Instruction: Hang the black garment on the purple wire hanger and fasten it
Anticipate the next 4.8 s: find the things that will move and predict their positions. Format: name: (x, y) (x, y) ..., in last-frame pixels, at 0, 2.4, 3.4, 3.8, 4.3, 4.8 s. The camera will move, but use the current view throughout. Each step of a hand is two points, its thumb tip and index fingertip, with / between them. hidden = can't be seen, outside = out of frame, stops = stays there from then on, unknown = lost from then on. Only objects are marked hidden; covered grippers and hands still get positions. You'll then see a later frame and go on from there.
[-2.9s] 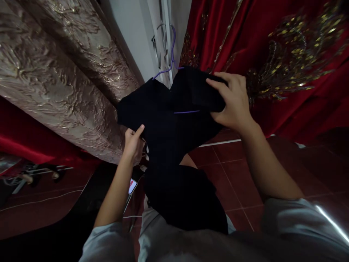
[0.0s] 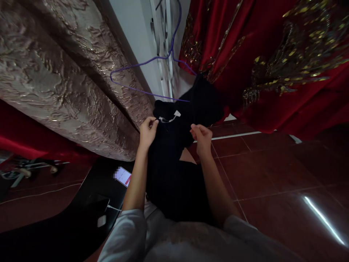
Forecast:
black garment: (172, 149) (173, 135) (161, 163) (155, 135) (167, 141) (173, 140)
purple wire hanger: (169, 62) (169, 62) (129, 120) (127, 10) (140, 54) (163, 52)
left hand: (158, 121)/(154, 121) (143, 75)/(142, 71) (125, 128)/(137, 128) (98, 95)/(100, 79) (131, 108)/(134, 103) (157, 123)/(153, 131)

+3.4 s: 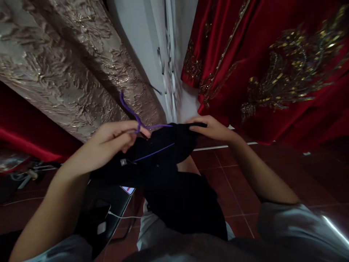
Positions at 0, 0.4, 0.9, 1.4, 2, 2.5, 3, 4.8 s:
black garment: (166, 167) (162, 142) (172, 147) (177, 146) (179, 141) (179, 138) (177, 137) (182, 124)
purple wire hanger: (141, 129) (145, 46) (152, 75) (171, 72) (165, 77) stops
left hand: (137, 135)/(147, 136) (119, 109)/(121, 96) (142, 118)/(145, 114) (163, 131)/(159, 138) (165, 127)/(161, 138) (168, 137)/(170, 139) (175, 152)/(177, 153) unknown
right hand: (191, 129)/(188, 125) (220, 54)/(212, 69) (230, 65)/(226, 75) (245, 78)/(235, 87) (209, 132)/(212, 137) (178, 141)/(176, 150) (175, 147)/(174, 156) (174, 133)/(176, 139)

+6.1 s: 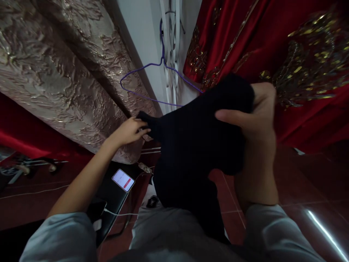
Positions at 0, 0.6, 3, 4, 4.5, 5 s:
black garment: (191, 146) (176, 154) (190, 127) (159, 175) (172, 143) (176, 136)
purple wire hanger: (164, 68) (164, 68) (148, 59) (126, 118) (173, 48) (187, 50)
left hand: (149, 133)/(147, 133) (128, 124)/(127, 127) (133, 91)/(136, 89) (165, 115)/(161, 106) unknown
right hand: (217, 108)/(225, 115) (196, 104)/(206, 111) (275, 71)/(214, 85) (180, 121)/(175, 103) (216, 100)/(231, 69) (224, 98)/(235, 73)

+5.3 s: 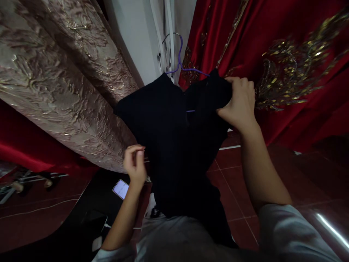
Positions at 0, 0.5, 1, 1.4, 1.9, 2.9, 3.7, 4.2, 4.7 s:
black garment: (177, 142) (185, 145) (182, 136) (181, 133) (180, 135) (183, 137) (179, 142) (181, 164) (183, 178)
purple wire hanger: (180, 69) (175, 78) (179, 82) stops
left hand: (140, 149)/(141, 147) (186, 138)/(186, 134) (177, 142)/(176, 135) (178, 145)/(176, 137) (174, 152)/(172, 145) (181, 146)/(182, 145) (126, 105)/(131, 111) (160, 137)/(159, 137) (166, 129)/(177, 135)
right hand: (216, 101)/(222, 83) (217, 114)/(215, 90) (188, 140)/(187, 143) (182, 142)/(184, 155) (177, 145)/(176, 154) (178, 92)/(175, 104) (172, 120)/(175, 128) (202, 132)/(201, 136) (173, 138)/(173, 136)

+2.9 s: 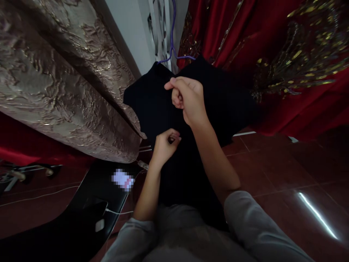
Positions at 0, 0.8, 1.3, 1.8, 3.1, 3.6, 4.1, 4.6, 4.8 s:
black garment: (180, 127) (176, 133) (177, 157) (179, 172) (169, 158) (180, 141) (176, 136) (174, 155) (177, 183)
purple wire hanger: (173, 57) (173, 57) (173, 57) (173, 57) (175, 63) (168, 56) (170, 58) (140, 78) (139, 103)
left hand: (178, 137)/(178, 136) (115, 91)/(121, 98) (154, 127)/(154, 128) (159, 118)/(173, 126) (146, 84)/(149, 77) (133, 69)/(133, 72) (129, 85)/(127, 92) (132, 84)/(141, 81) (149, 101)/(157, 103)
right hand: (173, 70)/(169, 87) (167, 108)/(171, 118) (201, 121)/(199, 126) (168, 129)/(168, 127) (185, 118)/(181, 111) (240, 81)/(238, 87) (235, 64)/(218, 77) (196, 137)/(198, 132) (176, 181)/(176, 163)

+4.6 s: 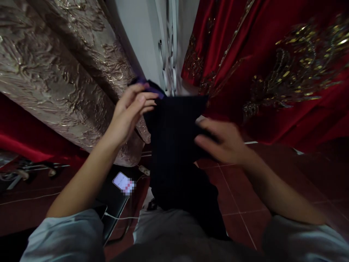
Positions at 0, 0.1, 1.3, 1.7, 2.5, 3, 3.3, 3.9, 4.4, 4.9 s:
black garment: (177, 156) (178, 182) (180, 145) (181, 131) (181, 134) (179, 137) (179, 135) (179, 135) (178, 133) (178, 141)
purple wire hanger: (150, 89) (147, 110) (167, 73) stops
left hand: (144, 94)/(151, 92) (158, 109)/(163, 110) (166, 126)/(167, 117) (167, 136)/(161, 136) (177, 143)/(174, 141) (175, 143)/(169, 140) (176, 144)/(170, 138) (177, 144)/(172, 139) (174, 142)/(168, 140) (174, 141)/(168, 137)
right hand: (197, 142)/(199, 137) (178, 181)/(178, 165) (240, 103)/(251, 95) (173, 135)/(172, 146) (178, 140)/(180, 144) (190, 151)/(193, 153) (183, 143)/(179, 144) (186, 143)/(183, 149) (177, 141)/(176, 144) (175, 125)/(174, 129)

